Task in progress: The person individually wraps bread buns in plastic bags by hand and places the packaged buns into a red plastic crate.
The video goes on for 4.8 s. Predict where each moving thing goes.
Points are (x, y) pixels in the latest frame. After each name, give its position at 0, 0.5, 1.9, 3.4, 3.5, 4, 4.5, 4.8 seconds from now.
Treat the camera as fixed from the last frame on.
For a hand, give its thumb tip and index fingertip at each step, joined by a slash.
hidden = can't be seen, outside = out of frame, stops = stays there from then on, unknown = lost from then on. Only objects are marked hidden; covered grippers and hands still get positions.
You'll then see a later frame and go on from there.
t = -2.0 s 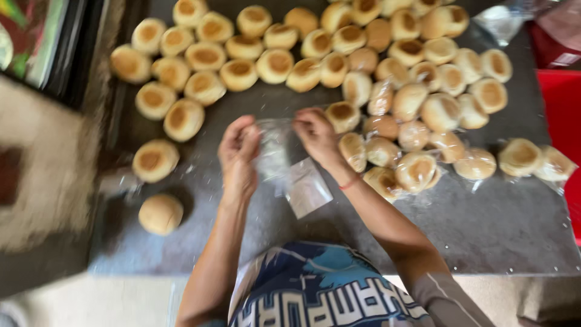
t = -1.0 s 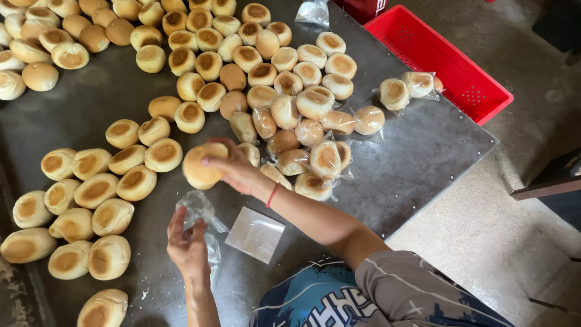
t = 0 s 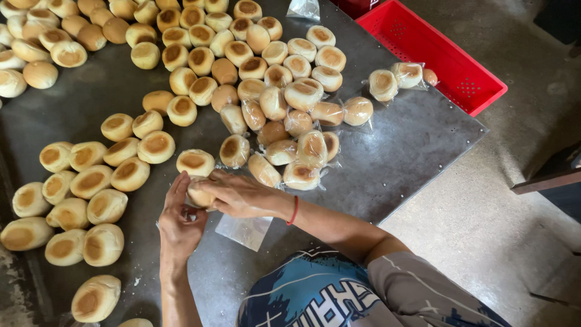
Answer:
golden bread bun: (202, 193) (235, 224) (236, 217) (357, 204) stops
golden bread bun: (195, 163) (195, 163) (195, 163) (195, 163) (195, 163) (188, 167) (184, 204) (187, 208)
clear plastic bag: (202, 198) (228, 219) (237, 219) (357, 204) stops
clear plastic bag: hidden hidden hidden (224, 194) (220, 204) (172, 246) (180, 237) (194, 226)
left hand: (206, 207)/(189, 173) (194, 201)/(190, 191) (211, 206)/(210, 200) (205, 195)/(206, 195) (208, 199)/(208, 202) (160, 235)/(146, 231) (185, 230)/(167, 218) (189, 224)/(164, 203)
right hand: (217, 207)/(197, 184) (213, 190)/(220, 192) (211, 191)/(208, 190) (219, 184)/(224, 181) (213, 190)/(219, 180) (202, 190)/(185, 168) (190, 194)/(177, 181) (199, 222)/(172, 201)

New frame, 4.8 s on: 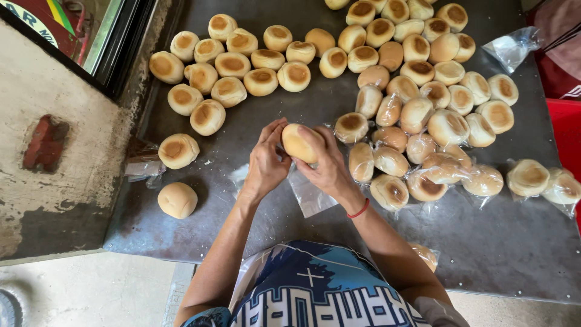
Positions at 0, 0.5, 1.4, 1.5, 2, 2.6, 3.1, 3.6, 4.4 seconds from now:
golden bread bun: (301, 143) (306, 151) (317, 100) (306, 160) (311, 192) (295, 177) (309, 162) (476, 84) (476, 84)
clear plastic bag: (289, 159) (302, 153) (306, 102) (297, 160) (308, 192) (293, 177) (308, 161) (476, 84) (476, 84)
clear plastic bag: hidden hidden (289, 172) (284, 178) (260, 202) (271, 204) (271, 183) (324, 178) (286, 196)
left hand: (288, 155)/(285, 124) (292, 163)/(307, 131) (301, 137)/(301, 134) (304, 142)/(304, 136) (306, 166)/(308, 169) (297, 157)/(299, 156) (290, 150)/(288, 132) (317, 155)/(317, 132) (255, 178)/(251, 167)
right hand: (299, 160)/(302, 129) (307, 162)/(309, 139) (351, 147)/(346, 147) (351, 152)/(347, 152) (314, 159)/(312, 155) (301, 163)/(303, 155) (344, 146)/(342, 147) (337, 156)/(333, 153) (291, 172)/(295, 172)

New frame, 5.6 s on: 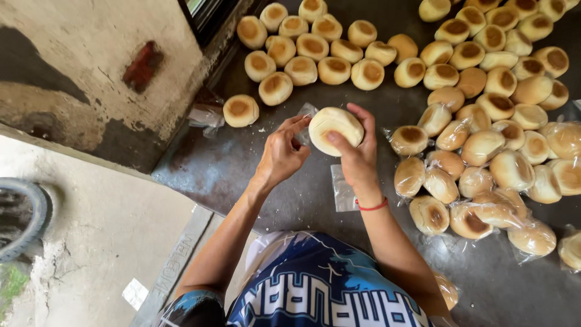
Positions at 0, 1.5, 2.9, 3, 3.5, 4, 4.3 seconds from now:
golden bread bun: (336, 130) (339, 136) (361, 116) (356, 129) (337, 179) (333, 173) (360, 190)
clear plastic bag: (306, 123) (329, 129) (363, 115) (359, 129) (336, 179) (331, 175) (357, 192)
left hand: (308, 145)/(311, 115) (331, 139)/(344, 108) (341, 124)/(342, 120) (338, 124)/(335, 122) (335, 167)/(336, 170) (341, 166)/(343, 163) (362, 171)/(360, 171)
right hand: (330, 135)/(346, 106) (333, 150)/(343, 118) (361, 142)/(361, 140) (356, 146)/(356, 143) (343, 171)/(339, 167) (346, 172)/(346, 166) (367, 186)/(369, 180)

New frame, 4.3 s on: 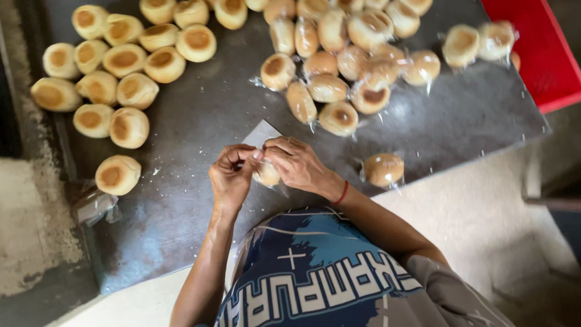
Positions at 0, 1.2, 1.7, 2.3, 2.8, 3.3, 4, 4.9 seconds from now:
golden bread bun: (267, 172) (399, 142) (422, 110) hidden hidden hidden hidden hidden
clear plastic bag: (268, 174) (399, 142) (422, 110) hidden hidden hidden hidden hidden
plastic-wrapped bun: (301, 102) (301, 102) (301, 102) (301, 102) (301, 102) (220, 116) hidden hidden
plastic-wrapped bun: (338, 118) (338, 118) (396, 130) (418, 102) stops
plastic-wrapped bun: (327, 88) (301, 87) (355, 102) (369, 71) hidden hidden hidden hidden
plastic-wrapped bun: (370, 97) (370, 97) (387, 95) (393, 47) hidden hidden hidden hidden
left hand: (256, 152)/(256, 153) (296, 78)/(276, 75) (347, 103)/(325, 98) (388, 63)/(355, 58) (194, 70)/(171, 65) (235, 86)/(209, 66) (252, 53)/(249, 64) (254, 69)/(265, 67)
right hand: (271, 161)/(267, 155) (395, 159)/(396, 129) (410, 134)/(416, 104) (410, 87)/(428, 58) (311, 89)/(314, 45) (251, 96)/(240, 62) (255, 199)/(234, 184) (244, 193)/(231, 179)

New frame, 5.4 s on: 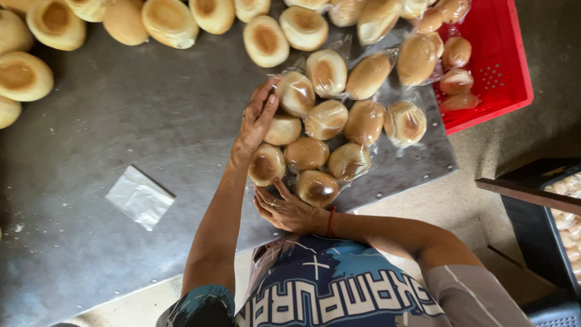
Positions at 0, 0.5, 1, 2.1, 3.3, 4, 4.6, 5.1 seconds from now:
plastic-wrapped bun: (405, 123) (475, 97) hidden hidden hidden hidden hidden hidden
left hand: (276, 96)/(278, 79) (313, 76)/(308, 59) (352, 17)/outside (415, 65)/(408, 43) outside/(226, 324) outside outside (99, 168)/(83, 147)
right hand: (269, 214)/(258, 195) (352, 180)/(335, 172) (390, 135)/(395, 112) (459, 41)/(454, 45) (230, 174)/(228, 161) outside outside (84, 56)/(79, 30)

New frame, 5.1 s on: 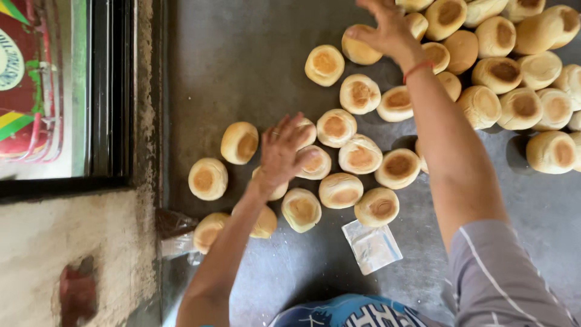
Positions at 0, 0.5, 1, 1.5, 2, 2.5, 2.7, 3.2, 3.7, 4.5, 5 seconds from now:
clear plastic bag: hidden hidden (367, 217) (362, 240) (342, 228) (349, 246) (356, 261) (351, 262) (346, 259) (348, 268) (346, 271)
flat stack of plastic bags: (372, 245) (372, 245) (387, 256) (386, 287) (385, 325) (385, 325) (385, 325) (385, 325) (385, 325) hidden hidden
left hand: (318, 152)/(311, 124) (356, 220)/(354, 201) (353, 214)/(353, 210) (371, 246)/(372, 228) (355, 210)/(347, 207) (372, 222)/(373, 215) (373, 235)/(373, 221) (352, 234)/(354, 229) (337, 228)/(338, 222) (346, 231)/(345, 225) (345, 238)/(347, 235)
right hand: (348, 31)/(357, 2) (436, 98)/(437, 109) (387, 216)/(387, 209) (358, 237)/(362, 226) (351, 213)/(344, 209) (383, 220)/(380, 218) (387, 232)/(388, 230) (379, 239)/(388, 225) (373, 248)/(383, 228) (365, 262)/(386, 255) (367, 251)/(369, 250)

